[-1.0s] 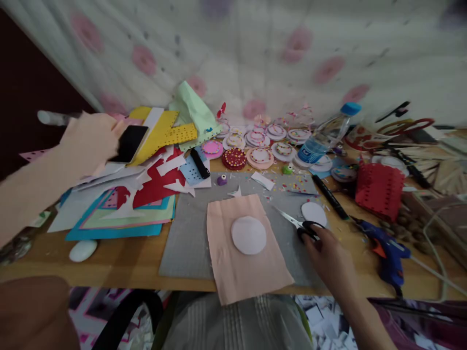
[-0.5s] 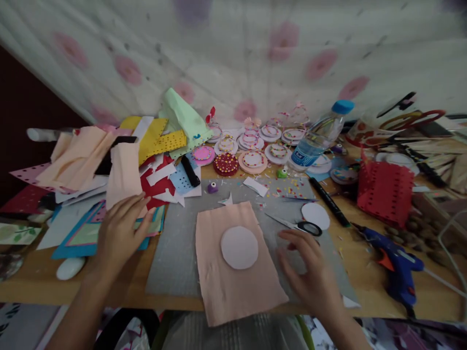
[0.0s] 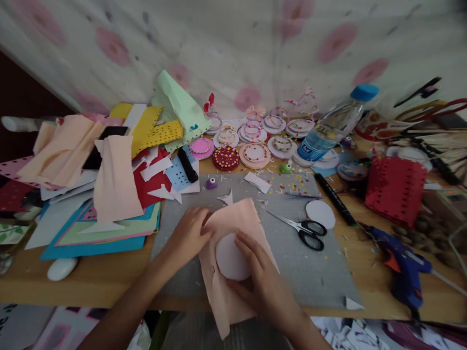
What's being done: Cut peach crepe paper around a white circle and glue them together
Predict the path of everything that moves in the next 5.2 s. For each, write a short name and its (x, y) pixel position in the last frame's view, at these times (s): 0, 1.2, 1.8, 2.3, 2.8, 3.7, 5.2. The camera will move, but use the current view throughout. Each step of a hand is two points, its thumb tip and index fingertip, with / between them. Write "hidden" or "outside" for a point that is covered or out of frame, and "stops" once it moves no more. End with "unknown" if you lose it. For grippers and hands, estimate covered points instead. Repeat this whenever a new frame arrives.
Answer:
peach crepe paper rectangle: (237, 262) (256, 279) (233, 243) (242, 272) (240, 270) (236, 260) (242, 259)
left hand: (213, 228)/(212, 218) (228, 298)/(241, 283) (246, 302)/(243, 249) (247, 302)/(245, 246) (242, 297)/(237, 232) (241, 279)/(232, 223) (241, 283)/(241, 226)

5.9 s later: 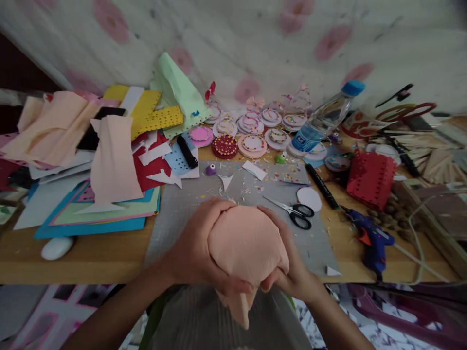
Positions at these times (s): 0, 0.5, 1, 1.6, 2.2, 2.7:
peach crepe paper rectangle: (247, 248) (256, 240) (234, 222) (258, 225) (251, 268) (229, 227)
left hand: (249, 288)/(239, 207) (269, 287)/(228, 189) (253, 242)/(221, 188) (260, 264)/(228, 200) (276, 337)/(279, 250) (205, 201)/(242, 204)

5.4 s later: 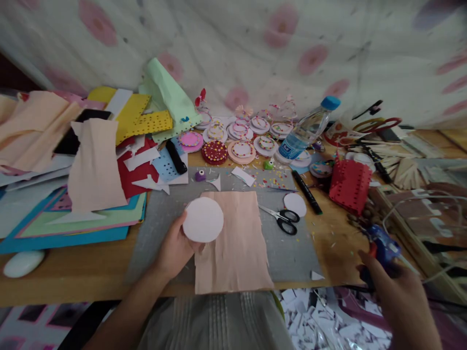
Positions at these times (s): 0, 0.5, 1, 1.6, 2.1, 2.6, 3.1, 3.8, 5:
white circle disc: (203, 220) (206, 231) (204, 232) (214, 234) (217, 235) stops
blue hot glue gun: (382, 247) (345, 254) (316, 240) (288, 249) (263, 262) (254, 255) (254, 255) (255, 255) (258, 253)
left hand: (190, 211)/(200, 202) (191, 216)/(206, 209) (190, 215)/(213, 206) (200, 219)/(220, 208) (204, 220)/(226, 212) (205, 222)/(223, 212) stops
right hand: (354, 252)/(360, 263) (308, 265)/(311, 260) (297, 260)/(293, 254) (260, 256)/(262, 263) (242, 262)/(250, 268) (238, 256)/(247, 268) (241, 258)/(249, 268) (242, 258)/(250, 263) (247, 258)/(253, 261)

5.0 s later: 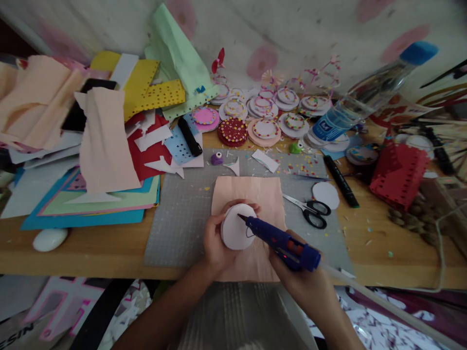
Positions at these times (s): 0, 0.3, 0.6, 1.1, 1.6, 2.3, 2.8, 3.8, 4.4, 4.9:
blue hot glue gun: (283, 246) (281, 247) (281, 249) (283, 248) (282, 249) (297, 250) (281, 254) (277, 258) stops
right hand: (271, 251)/(278, 255) (270, 253)/(278, 259) (272, 256)/(280, 262) (272, 254)/(279, 258) (273, 255)/(279, 259) (279, 251)/(283, 254) (266, 257)/(273, 264) (270, 263)/(277, 270) (272, 264)/(280, 273) (273, 266)/(280, 274)

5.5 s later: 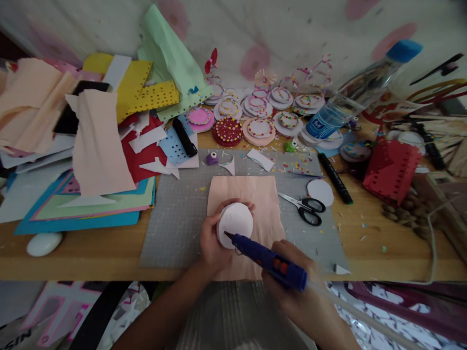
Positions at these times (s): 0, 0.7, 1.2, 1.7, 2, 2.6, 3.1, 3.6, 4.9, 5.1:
blue hot glue gun: (270, 262) (277, 258) (279, 252) (274, 260) (279, 255) (278, 256) (285, 253) (281, 250) (283, 252) (281, 254)
right hand: (270, 268)/(275, 274) (273, 265)/(279, 272) (274, 258)/(280, 267) (272, 267)/(278, 275) (275, 260)/(280, 267) (275, 262)/(280, 269) (278, 260)/(283, 266) (274, 252)/(280, 260) (279, 256)/(284, 263) (277, 258)/(282, 265)

